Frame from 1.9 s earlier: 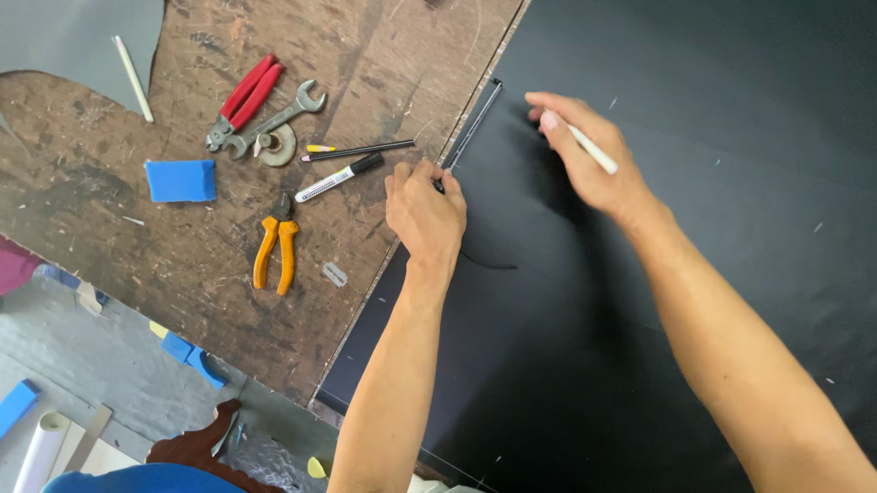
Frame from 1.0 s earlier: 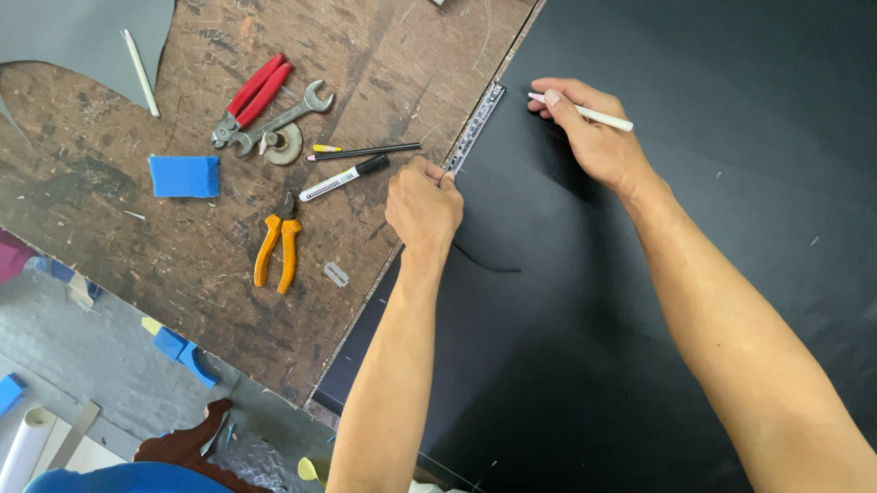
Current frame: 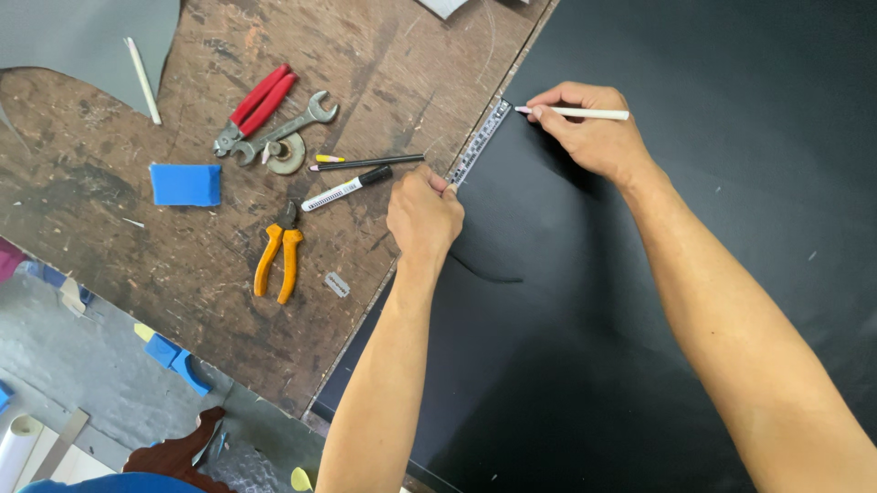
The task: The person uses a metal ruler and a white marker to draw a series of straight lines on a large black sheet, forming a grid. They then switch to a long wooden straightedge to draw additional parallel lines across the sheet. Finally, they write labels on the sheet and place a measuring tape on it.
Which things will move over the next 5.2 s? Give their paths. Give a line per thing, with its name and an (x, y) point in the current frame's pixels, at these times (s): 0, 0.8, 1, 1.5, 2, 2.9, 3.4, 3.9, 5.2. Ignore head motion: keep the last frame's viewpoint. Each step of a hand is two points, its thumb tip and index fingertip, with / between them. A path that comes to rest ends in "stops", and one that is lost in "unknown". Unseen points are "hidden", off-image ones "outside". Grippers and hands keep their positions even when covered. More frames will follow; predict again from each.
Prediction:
black tape measure with wrist strap: (451, 186) (449, 185) (448, 184) (579, 272) (768, 373) (761, 375) (751, 368) (752, 360) (439, 184)
white marking pencil: (573, 112) (570, 110) (559, 116) outside outside outside outside outside hidden
left hand: (452, 189)/(441, 192) (449, 190)/(439, 193) (445, 186)/(439, 189) (576, 268)/(568, 274) (767, 375)/(763, 373) (759, 373)/(753, 382) (750, 368)/(744, 375) (746, 362)/(741, 364) (445, 172)/(437, 173)
right hand: (534, 109)/(530, 108) (531, 111)/(527, 109) (526, 114)/(524, 106) (861, 492)/(855, 475) outside outside outside outside unknown

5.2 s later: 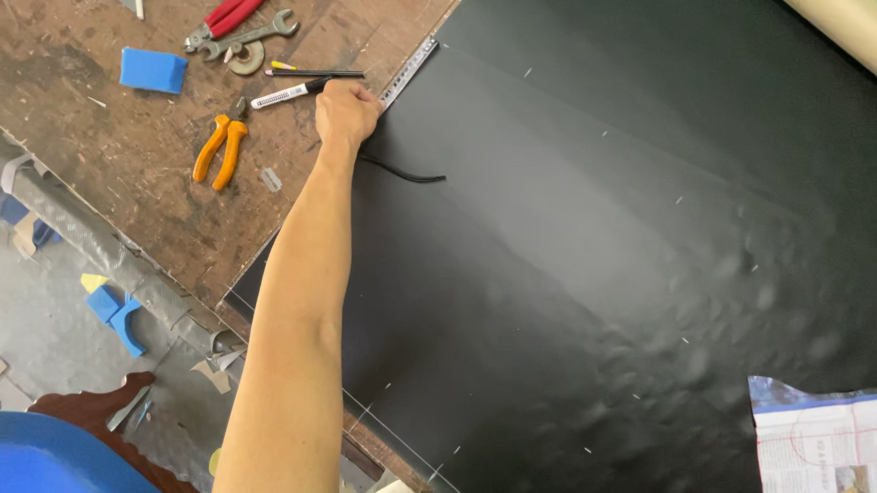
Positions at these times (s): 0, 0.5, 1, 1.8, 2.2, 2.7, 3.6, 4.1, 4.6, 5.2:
black tape measure with wrist strap: (378, 108) (383, 105) (382, 104) (712, 342) (729, 345) (723, 345) (726, 345) (635, 325) (640, 319) (641, 320)
white marking pencil: hidden hidden hidden outside outside outside outside outside outside (837, 459)
left hand: (385, 97)/(378, 97) (388, 98)/(380, 97) (384, 95)/(378, 95) (710, 339)/(712, 333) (726, 341)/(729, 340) (722, 338)/(725, 337) (720, 342)/(728, 337) (640, 325)/(627, 328) stops

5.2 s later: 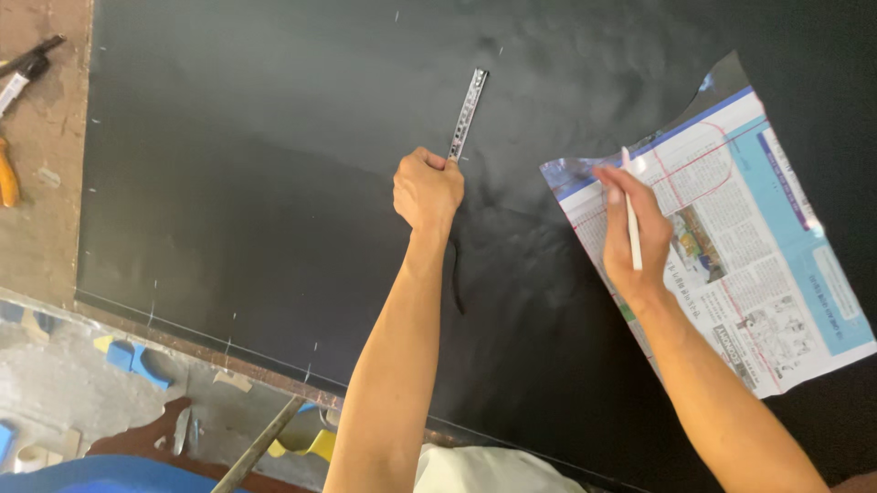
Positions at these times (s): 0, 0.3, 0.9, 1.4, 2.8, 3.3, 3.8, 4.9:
black tape measure with wrist strap: (449, 162) (452, 163) (454, 163) (454, 164) (451, 165) (451, 165) (448, 163) (649, 325)
white marking pencil: (632, 210) (588, 151) (554, 56) (557, 57) (544, 66) (539, 67) (570, 71) outside
left hand: (452, 161)/(443, 173) (454, 164)/(445, 177) (457, 164)/(447, 176) (457, 164)/(447, 176) (456, 167)/(447, 176) (454, 165)/(445, 174) (450, 162)/(441, 172) (673, 360)/(696, 354)
right hand: (612, 193)/(609, 171) (567, 137)/(557, 122) (513, 55)/(506, 53) (515, 62)/(509, 61) (508, 75)/(507, 72) (504, 75)/(502, 71) (535, 68)/(527, 62) outside

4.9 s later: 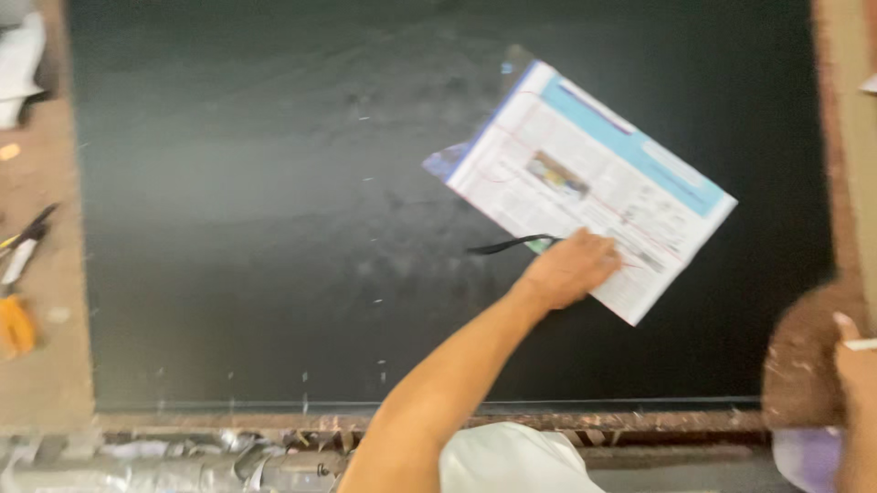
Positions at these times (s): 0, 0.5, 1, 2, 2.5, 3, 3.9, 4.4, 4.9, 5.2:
black tape measure with wrist strap: (565, 255) (591, 273) stops
white marking pencil: (862, 344) hidden hidden (391, 447) (369, 449) stops
long wooden straightedge: (852, 151) hidden hidden (371, 260) (372, 252) (371, 255) (367, 246) (366, 245) (367, 253) (368, 252)
left hand: (592, 273)/(606, 260) (357, 370)/(338, 347) (280, 376)/(259, 362) (354, 224)/(345, 217) (380, 256)/(368, 194) (377, 257)/(367, 195) stops

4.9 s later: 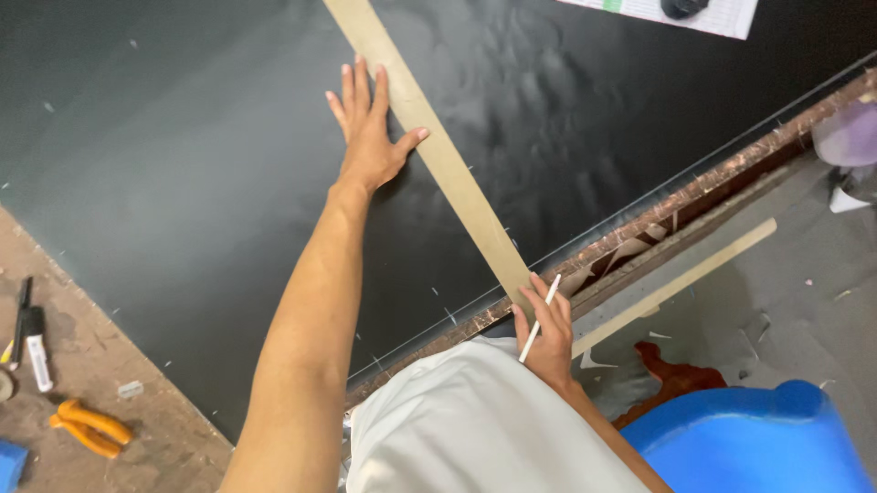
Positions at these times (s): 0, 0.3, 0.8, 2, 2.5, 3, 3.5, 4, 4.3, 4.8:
white marking pencil: (540, 319) (540, 318) (543, 316) (541, 314) (542, 314) (540, 316) (540, 317) (560, 310) (563, 269) (526, 213)
left hand: (432, 132)/(380, 57) (433, 134)/(380, 57) (434, 134)/(380, 57) (438, 141)/(376, 60) (447, 173)/(371, 63) stops
right hand: (515, 309)/(522, 289) (515, 309)/(523, 288) (515, 309)/(524, 285) (517, 309)/(522, 284) (516, 310)/(522, 284) (515, 310)/(520, 287) (515, 311)/(519, 288) (538, 299)/(543, 271) (551, 257)/(543, 238) (505, 200)/(499, 192)

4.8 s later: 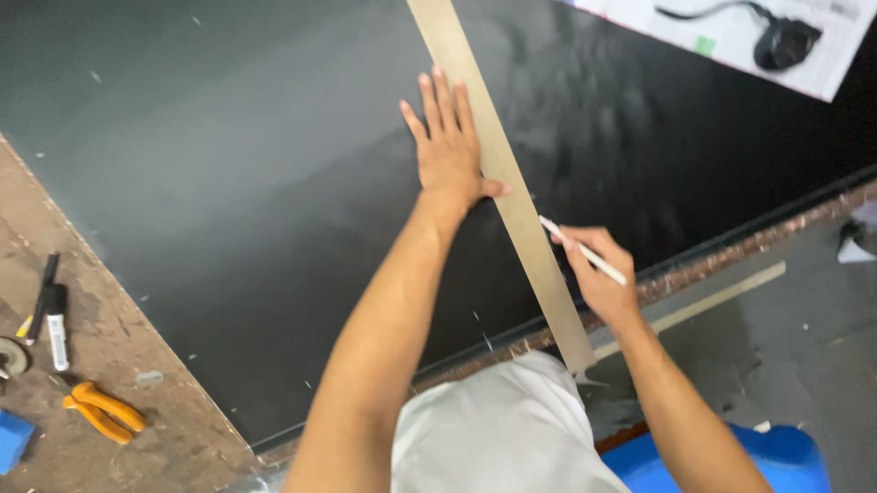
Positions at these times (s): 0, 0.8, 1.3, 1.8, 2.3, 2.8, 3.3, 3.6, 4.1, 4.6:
white marking pencil: (584, 251) (610, 316) (585, 322) (719, 200) outside outside outside stops
long wooden straightedge: (493, 153) (494, 147) (486, 142) (456, 156) (309, 67) (294, 55) (293, 54) (290, 58) (276, 66) (277, 67)
left hand: (506, 197)/(452, 82) (508, 198)/(457, 82) (504, 188)/(446, 86) (476, 223)/(431, 173) (293, 134)/(218, 132) (188, 109)/(129, 131) (192, 116)/(138, 132) stops
right hand: (563, 234)/(558, 224) (587, 299)/(580, 286) (546, 343)/(569, 306) (704, 230)/(694, 188) outside outside stops

